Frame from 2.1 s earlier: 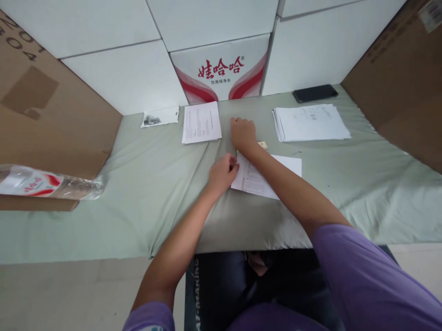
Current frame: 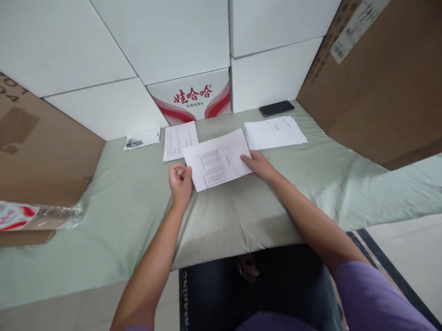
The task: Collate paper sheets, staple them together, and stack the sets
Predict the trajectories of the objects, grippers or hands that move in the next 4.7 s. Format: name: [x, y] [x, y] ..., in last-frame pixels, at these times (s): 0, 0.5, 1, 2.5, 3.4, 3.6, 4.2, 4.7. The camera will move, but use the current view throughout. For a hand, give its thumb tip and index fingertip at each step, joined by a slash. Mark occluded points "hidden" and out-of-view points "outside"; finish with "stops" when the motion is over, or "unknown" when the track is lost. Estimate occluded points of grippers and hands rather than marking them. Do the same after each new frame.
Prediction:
paper set printed with a table: [218, 160] [224, 159] [278, 125] [274, 133] stops
left hand: [191, 167]/[184, 170] [202, 170]/[195, 170] [206, 172]/[199, 169] [207, 174]/[204, 170] [204, 172]/[201, 169] [192, 167]/[190, 165] [195, 154]/[196, 148] [191, 149]/[194, 150]
right hand: [239, 156]/[239, 160] [249, 147]/[256, 156] [301, 118]/[299, 128] [290, 127]/[299, 127] [204, 216]/[206, 213] [186, 295]/[191, 291] [181, 292]/[188, 293] [179, 292]/[187, 294]

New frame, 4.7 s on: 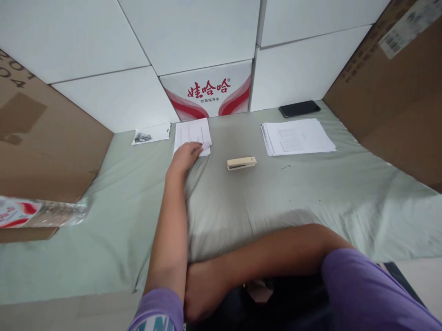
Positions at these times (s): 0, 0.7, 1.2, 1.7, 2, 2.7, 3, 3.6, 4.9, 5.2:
paper set printed with text: [193, 135] [186, 127] [201, 216] [243, 203] [249, 207] [250, 195] [248, 193] [239, 218] [249, 188] [252, 189]
left hand: [202, 150]/[205, 150] [168, 125]/[169, 125] [156, 164]/[160, 168] [205, 176]/[201, 176] [217, 180]/[211, 172] [219, 180]/[217, 178] [218, 179]/[218, 178] [201, 172]/[208, 181] [224, 182]/[224, 178] [223, 183]/[224, 176]
right hand: [184, 311]/[191, 311] [184, 323]/[193, 314] [242, 177]/[232, 167] [264, 177]/[261, 171] [263, 181]/[258, 174] [265, 177]/[260, 173] [264, 177]/[261, 176] [260, 208]/[250, 203] [272, 179]/[270, 177] [273, 178]/[268, 172]

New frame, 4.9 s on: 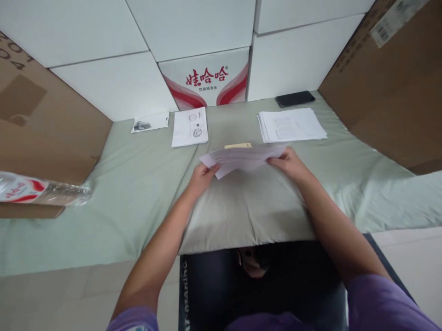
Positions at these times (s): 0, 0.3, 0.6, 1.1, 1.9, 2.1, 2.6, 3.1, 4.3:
paper set printed with text: [242, 159] [244, 159] [244, 160] [245, 187] [247, 183] [248, 181] stops
left hand: [221, 165]/[221, 162] [220, 165]/[221, 160] [222, 166]/[222, 163] [224, 172]/[224, 179] [220, 174]/[218, 174] [219, 173]/[217, 172] [219, 173]/[216, 171] [219, 173]/[217, 171] [221, 173]/[220, 172]
right hand: [265, 161]/[263, 160] [265, 159]/[262, 155] [269, 154]/[267, 152] [259, 169]/[258, 166] [261, 167]/[258, 164] [262, 165]/[258, 162] [263, 163]/[259, 160] [273, 149]/[271, 146] [225, 131]/[225, 132]

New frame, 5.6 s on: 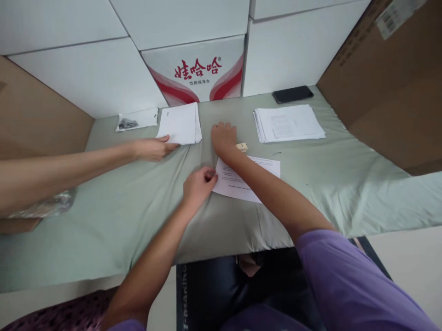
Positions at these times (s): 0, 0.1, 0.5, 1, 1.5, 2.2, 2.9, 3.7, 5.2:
paper set printed with text: [245, 180] [245, 181] [245, 180] [244, 179] [181, 158] [173, 127] [291, 107] hidden [288, 124]
left hand: [216, 176]/[215, 174] [216, 176]/[215, 174] [215, 177]/[215, 174] [215, 177]/[214, 174] [144, 159]/[135, 153] [157, 153]/[153, 158] [191, 161]/[190, 159] [191, 162]/[191, 162] [193, 163]/[192, 165]
right hand: [217, 131]/[215, 132] [216, 132]/[214, 132] [219, 132]/[215, 132] [217, 130]/[215, 132] [201, 144]/[204, 146] [204, 121]/[204, 125] [318, 109]/[315, 119] unknown

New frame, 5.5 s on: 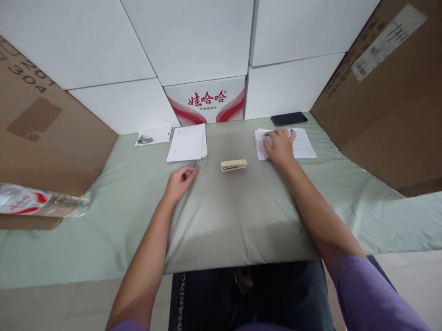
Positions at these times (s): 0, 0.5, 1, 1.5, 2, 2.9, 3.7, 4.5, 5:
left hand: [194, 173]/[195, 172] [198, 159]/[197, 149] [193, 152]/[194, 152] [188, 147]/[190, 150] [188, 147]/[188, 148] [196, 158]/[199, 154] [194, 153]/[195, 153] [195, 154]/[197, 154] [193, 151]/[193, 152]
right hand: [264, 141]/[264, 138] [190, 279]/[189, 272] [191, 275]/[190, 268] stops

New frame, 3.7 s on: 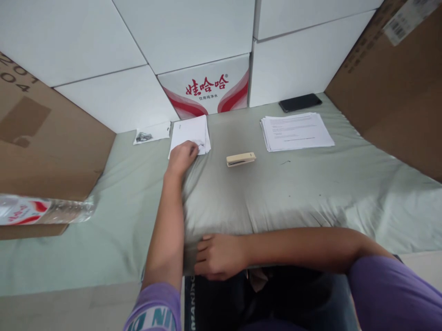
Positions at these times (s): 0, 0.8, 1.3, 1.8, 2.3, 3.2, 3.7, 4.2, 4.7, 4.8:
paper set with a gray picture: [189, 133] [189, 131] [189, 130] [175, 133] [188, 129] [222, 177] [236, 170] [241, 174] stops
left hand: [196, 149]/[198, 149] [198, 149]/[200, 149] [195, 147]/[196, 148] [171, 130]/[170, 133] [186, 138]/[186, 141] [181, 147]/[175, 149] [205, 166]/[205, 159] [219, 174]/[219, 167] [217, 171]/[218, 167] [216, 171]/[217, 167]
right hand: [204, 278]/[202, 271] [204, 278]/[203, 269] [204, 279]/[202, 270] [204, 277]/[201, 271] [204, 277]/[202, 271] [256, 169]/[249, 153] [259, 168]/[255, 162] [261, 172]/[255, 167] stops

